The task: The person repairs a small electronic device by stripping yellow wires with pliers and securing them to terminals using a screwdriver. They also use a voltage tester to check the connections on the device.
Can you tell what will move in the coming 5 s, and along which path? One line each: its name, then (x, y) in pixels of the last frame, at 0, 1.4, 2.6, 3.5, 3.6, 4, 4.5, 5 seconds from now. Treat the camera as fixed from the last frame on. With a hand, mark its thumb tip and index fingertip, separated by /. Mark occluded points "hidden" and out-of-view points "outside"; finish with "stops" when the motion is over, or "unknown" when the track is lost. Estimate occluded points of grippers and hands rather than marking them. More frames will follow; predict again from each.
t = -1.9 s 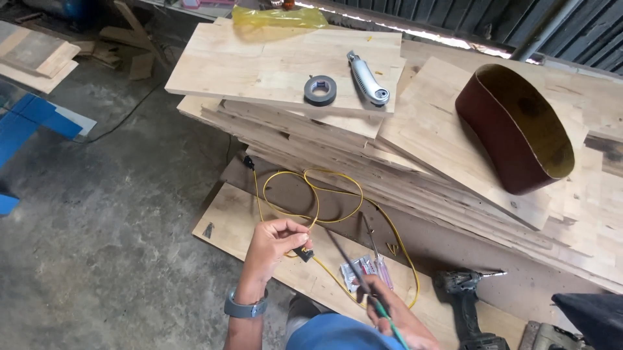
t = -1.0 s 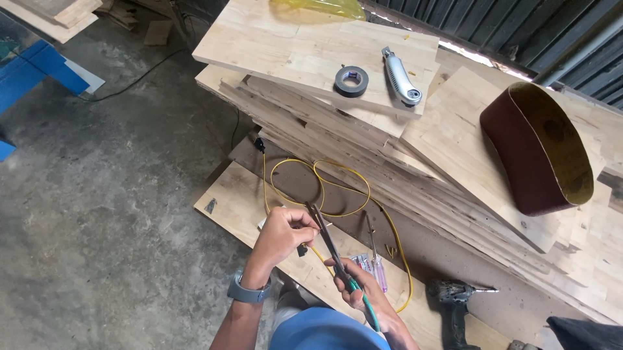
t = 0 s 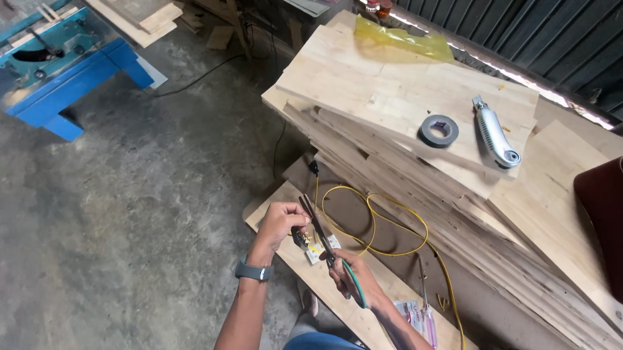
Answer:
green-handled scissors: (332, 258) outside stops
black socket base with brass terminals: (300, 237) (428, 332) (434, 314) (428, 317) (429, 319) (428, 326) (446, 302) (429, 286)
yellow power cord with black plug: (368, 238) (428, 270) (426, 263) (417, 265) (417, 266) (417, 269) (412, 266) (424, 268)
left hand: (308, 222)/(304, 226) (440, 313)/(423, 297) (431, 299)/(428, 305) (432, 306)/(430, 312) (435, 310)/(432, 316) (436, 319)/(435, 324) (433, 303)/(433, 303) (428, 297)/(430, 292)
right hand: (336, 261)/(323, 266) (466, 326)/(454, 310) (444, 298)/(451, 302) (474, 308)/(473, 306) (475, 318)/(469, 303) (453, 316)/(457, 324) (461, 324)/(460, 293) (439, 314)/(439, 301)

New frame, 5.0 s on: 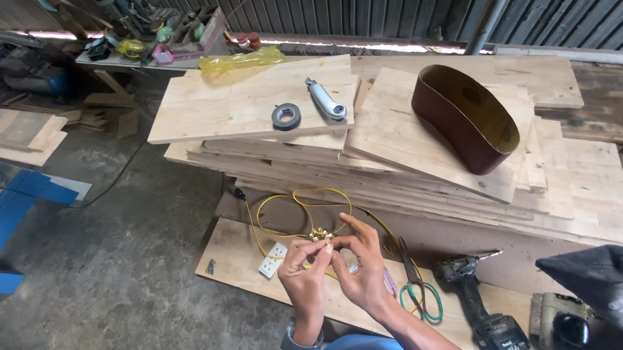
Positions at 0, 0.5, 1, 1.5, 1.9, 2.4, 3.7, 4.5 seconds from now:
black socket base with brass terminals: (321, 237) (336, 230) (336, 228) (334, 236) (331, 229) (322, 238) (304, 243) (286, 250)
yellow power cord with black plug: (311, 226) (312, 225) (314, 227) (318, 227) (315, 225) (314, 226) (297, 219) (321, 223)
left hand: (329, 247)/(329, 242) (328, 253)/(321, 233) (316, 255)/(321, 253) (304, 254)/(316, 252) (315, 241)/(314, 246) (305, 251)/(310, 258) (294, 253)/(327, 246) (282, 260)/(304, 252)
right hand: (331, 254)/(330, 245) (330, 246)/(331, 248) (345, 250)/(334, 259) (327, 247)/(336, 259) (324, 241)/(326, 243) (320, 251)/(322, 252) (317, 265)/(314, 258) (398, 292)/(405, 277)

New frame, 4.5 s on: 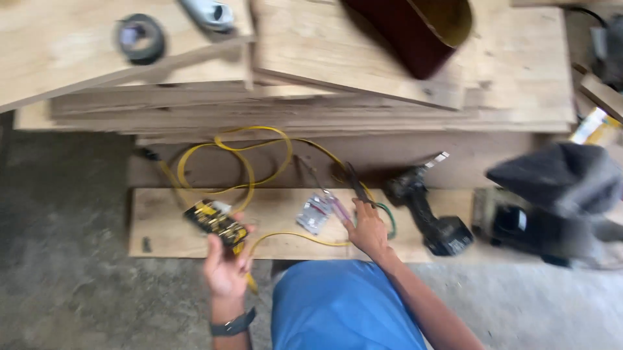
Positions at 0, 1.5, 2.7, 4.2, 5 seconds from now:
black socket base with brass terminals: (216, 224) (183, 214) (191, 219) (232, 212) (234, 211)
screwdriver with clear purple handle: (328, 195) (297, 236) (246, 218) (254, 175) (258, 167)
yellow power cord with black plug: (251, 181) (211, 192) (210, 201) (202, 193) (207, 189)
left hand: (212, 237)/(239, 218) (179, 232)/(199, 210) (175, 229)/(216, 217) (212, 213)/(254, 207) (215, 213)/(255, 207)
right hand: (351, 222)/(356, 204) (345, 220)/(339, 218) (296, 192)/(305, 151) (262, 112)/(273, 103) (274, 107)/(275, 97)

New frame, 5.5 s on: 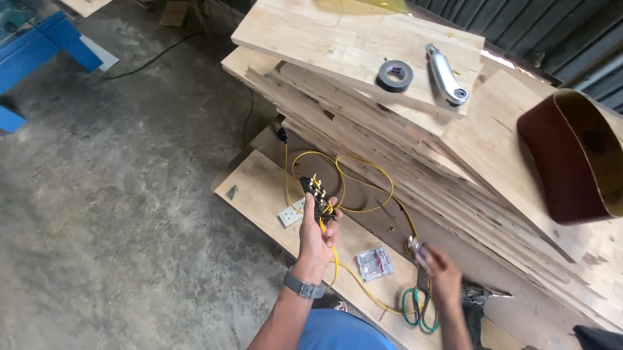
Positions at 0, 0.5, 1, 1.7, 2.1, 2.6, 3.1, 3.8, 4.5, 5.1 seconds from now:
black socket base with brass terminals: (317, 198) (332, 192) (341, 196) (345, 202) (347, 200) (352, 202) (360, 208) (359, 208) (369, 214) (373, 214)
screwdriver with clear purple handle: (413, 244) (408, 259) (401, 277) stops
yellow power cord with black plug: (343, 189) (351, 184) (353, 186) (355, 186) (358, 187) (364, 189) (364, 182) (368, 183) (371, 184) (376, 182)
left hand: (307, 194)/(335, 201) (324, 194)/(350, 195) (336, 203)/(358, 195) (337, 200)/(356, 198) (340, 203)/(358, 197) (348, 208)/(360, 201) (353, 214)/(366, 210) (352, 217)/(367, 209) (365, 218)/(379, 224) (374, 224)/(384, 222)
right hand: (426, 256)/(426, 245) (370, 238)/(369, 227) (363, 214)/(363, 215) (371, 215)/(370, 219) (376, 221)/(374, 222) (380, 228)/(378, 222) (386, 240)/(380, 243) (383, 241)/(380, 237) (381, 243)/(384, 243) (383, 246)/(390, 249)

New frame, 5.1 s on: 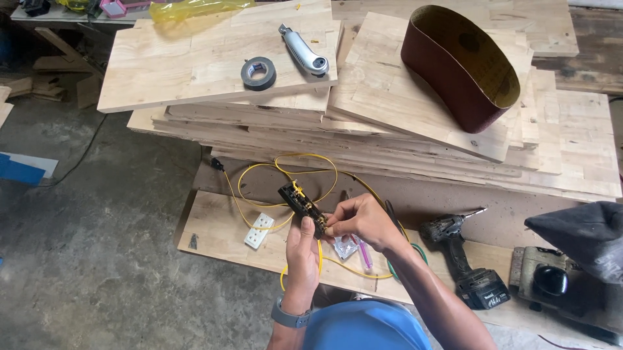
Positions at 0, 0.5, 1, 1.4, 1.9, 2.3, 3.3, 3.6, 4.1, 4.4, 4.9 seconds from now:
black socket base with brass terminals: (303, 208) (301, 209) (301, 213) (292, 214) (297, 213) (285, 208) (255, 204) (250, 206) (255, 205) (254, 205) (264, 199)
screwdriver with clear purple handle: (361, 246) (361, 246) (361, 246) (361, 246) (361, 246) (361, 246) (385, 225) (360, 228) (356, 229) (358, 223) (363, 228)
yellow power cord with black plug: (292, 178) (293, 177) (294, 181) (297, 184) (293, 180) (283, 178) (269, 192) (268, 194) (268, 192) (266, 192) (269, 186)
left hand: (307, 217)/(319, 209) (306, 223)/(315, 212) (305, 228)/(306, 206) (293, 228)/(308, 216) (296, 224)/(306, 208) (282, 219)/(295, 202) (252, 216)/(266, 202) (247, 219)/(258, 201) (251, 219)/(262, 201) (250, 219)/(263, 202) (262, 214)/(268, 205)
right hand: (325, 233)/(332, 233) (321, 236)/(327, 233) (318, 238)/(335, 233) (313, 238)/(331, 234) (318, 231)/(330, 230) (362, 258)/(372, 242) (436, 235)/(431, 222) (418, 233)/(412, 222) (413, 234)/(406, 222) (415, 224)/(409, 210) (427, 231)/(416, 219)

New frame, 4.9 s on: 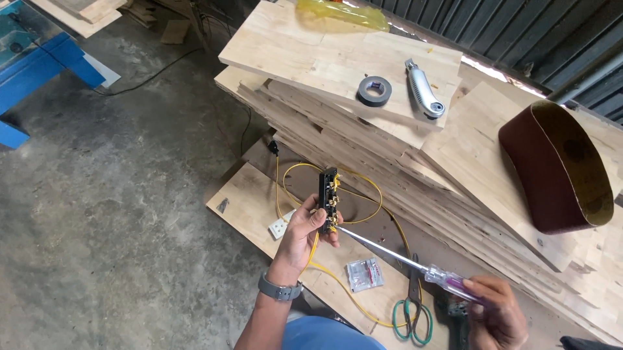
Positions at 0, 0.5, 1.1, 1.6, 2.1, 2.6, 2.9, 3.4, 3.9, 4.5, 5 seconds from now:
black socket base with brass terminals: (329, 199) (337, 204) (324, 202) (327, 200) (321, 205) (311, 202) (313, 207) (308, 206) (298, 199) (305, 206) (310, 208)
screwdriver with clear purple handle: (423, 269) (437, 269) (442, 278) (441, 270) (422, 274) (414, 272) (410, 282) (399, 280) (405, 267) (412, 268) (409, 276)
yellow power cord with black plug: (340, 190) (348, 192) (338, 189) (341, 187) (335, 194) (334, 198) (333, 199) (329, 199) (336, 199) stops
left hand: (324, 212)/(328, 206) (331, 216)/(333, 211) (320, 210)/(328, 205) (322, 212)/(326, 210) (315, 217)/(319, 212) (307, 217)/(311, 209) (307, 221)/(311, 213) (301, 221)/(309, 210) (292, 211)/(304, 203) (299, 220)/(310, 211) (303, 223)/(310, 214)
right hand: (476, 300)/(468, 284) (497, 302)/(490, 271) (481, 309)/(512, 245) (475, 296)/(497, 257) (477, 295)/(478, 262) (454, 303)/(470, 256) (462, 294)/(465, 272) (444, 300)/(444, 279) (432, 308)/(444, 274) (456, 293)/(452, 286) (449, 304)/(449, 292)

